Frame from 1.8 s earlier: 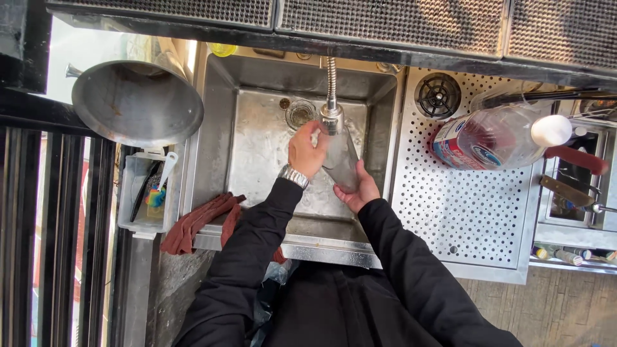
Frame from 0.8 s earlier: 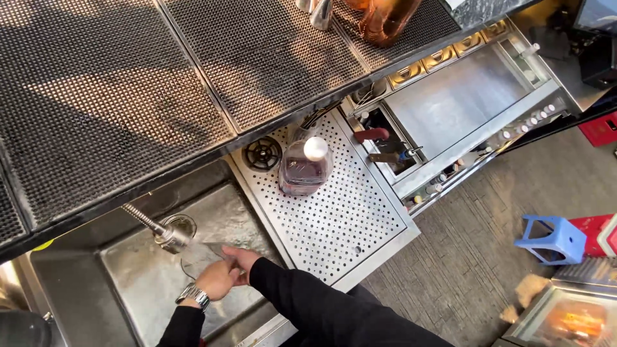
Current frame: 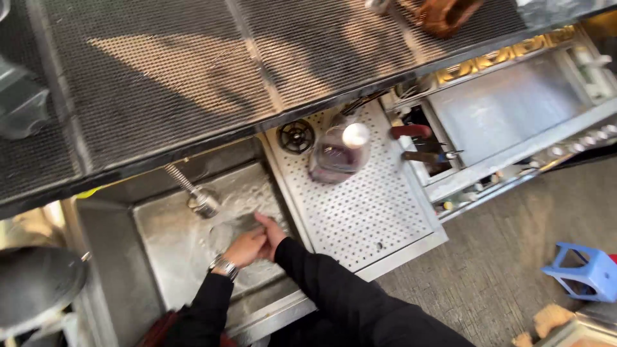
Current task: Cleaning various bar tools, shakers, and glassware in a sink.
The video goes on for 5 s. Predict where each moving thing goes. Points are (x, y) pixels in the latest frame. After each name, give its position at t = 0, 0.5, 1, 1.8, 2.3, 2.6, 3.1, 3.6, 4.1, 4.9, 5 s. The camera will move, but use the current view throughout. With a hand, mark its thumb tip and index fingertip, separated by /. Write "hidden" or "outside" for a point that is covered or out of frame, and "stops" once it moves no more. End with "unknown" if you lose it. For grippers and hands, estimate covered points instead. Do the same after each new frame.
clear plastic blender jar: (234, 236) (252, 221) (248, 218) (251, 229) (271, 217) (278, 204) (141, 135) (82, 50) hidden hidden hidden
dark red cloth: outside outside outside outside outside outside outside outside (208, 342) (247, 233) (230, 234)
left hand: (264, 235)/(268, 228) (258, 224)/(259, 217) (257, 223)/(258, 229) (219, 234)/(202, 223) (230, 228)/(243, 221) (242, 225)/(255, 216) (230, 243)/(235, 236) (194, 309)/(186, 297) outside (222, 232)/(230, 227) (226, 229)/(232, 224)
right hand: (258, 215)/(248, 227) (264, 211)/(252, 231) (267, 206)/(253, 224) (269, 222)/(261, 234) (271, 230)/(290, 207) (275, 236)/(283, 191) (90, 214)/(61, 117) outside/(0, 64) (221, 282)/(215, 272) (226, 237)/(221, 242) (220, 234)/(217, 249)

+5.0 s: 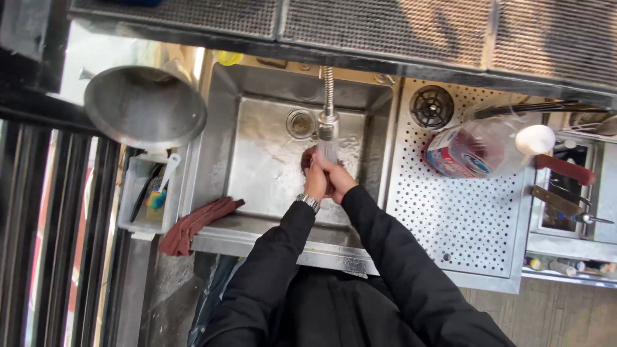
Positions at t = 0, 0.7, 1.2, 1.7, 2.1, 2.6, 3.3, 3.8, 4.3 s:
dark red cloth: (313, 162) (325, 192) (314, 159) (325, 179) (343, 181) (339, 159) (322, 179) (329, 199) (328, 172)
left hand: (315, 155)/(320, 154) (312, 143)/(319, 142) (337, 165)/(334, 157) (330, 153)/(341, 159) (337, 135)/(338, 139) (351, 170)/(342, 154) (309, 155)/(325, 169) (317, 147)/(326, 146) (343, 177)/(343, 166)
right hand: (320, 155)/(308, 167) (342, 235)/(339, 213) (335, 156)/(312, 162) (324, 166)/(320, 182) (348, 204)/(353, 215) (353, 170)/(325, 193) (314, 159)/(315, 169) (332, 226)/(336, 223) (350, 143)/(322, 151)

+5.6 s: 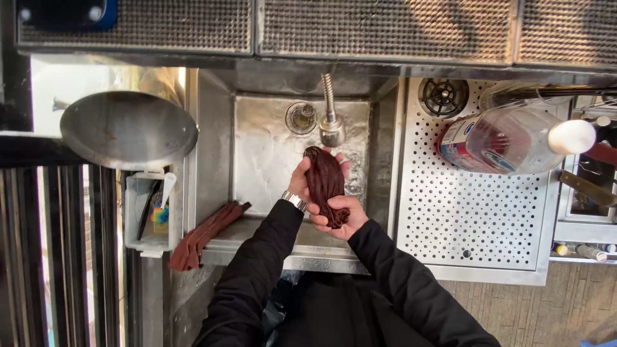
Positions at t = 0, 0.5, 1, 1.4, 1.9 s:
dark red cloth: (326, 185) (318, 183) (310, 206) (318, 185) (348, 186)
left hand: (307, 159)/(329, 151) (325, 169)/(310, 161) (312, 169)/(316, 170) (324, 167)/(313, 166) (349, 170)/(348, 169)
right hand: (336, 199)/(310, 190) (309, 205)/(314, 203) (312, 219)/(295, 219) (310, 202)/(322, 200) (349, 212)/(364, 194)

